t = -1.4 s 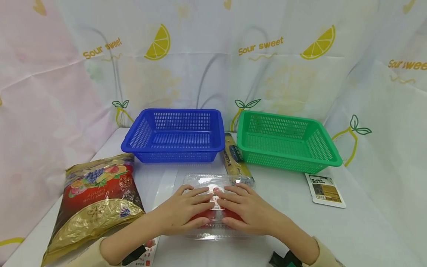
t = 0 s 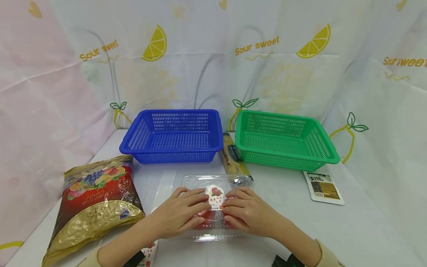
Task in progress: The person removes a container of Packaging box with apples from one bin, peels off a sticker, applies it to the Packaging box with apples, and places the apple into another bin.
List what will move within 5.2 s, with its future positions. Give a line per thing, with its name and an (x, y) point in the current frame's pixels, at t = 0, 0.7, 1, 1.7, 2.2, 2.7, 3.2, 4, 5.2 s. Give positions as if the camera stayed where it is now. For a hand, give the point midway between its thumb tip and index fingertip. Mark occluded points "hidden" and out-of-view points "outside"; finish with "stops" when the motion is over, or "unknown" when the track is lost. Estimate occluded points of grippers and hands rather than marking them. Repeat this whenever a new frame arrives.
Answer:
clear plastic box with red apples: (216, 207) (216, 207) (216, 207) (216, 207) (216, 207) (217, 208) (218, 207) (208, 191) (190, 156)
left hand: (204, 214) (198, 212) (186, 195) (170, 184) (175, 191) (177, 193) (176, 194) (168, 178) (150, 143)
right hand: (220, 216) (226, 210) (233, 194) (255, 173) (250, 190) (250, 191) (249, 189) (239, 174) (223, 140)

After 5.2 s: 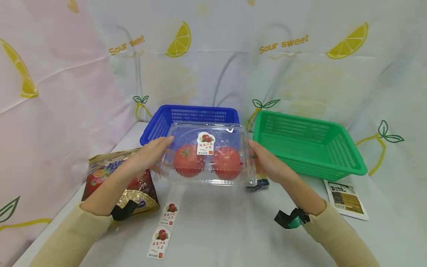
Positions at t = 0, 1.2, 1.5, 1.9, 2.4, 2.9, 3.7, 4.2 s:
clear plastic box with red apples: (207, 154) (194, 123) (194, 120) (193, 119) (192, 124) (193, 129) (194, 133) (194, 133)
left hand: (169, 138) (160, 108) (161, 106) (163, 107) (163, 113) (166, 123) stops
right hand: (241, 140) (222, 111) (220, 109) (217, 110) (215, 114) (211, 120) (210, 128) (210, 128)

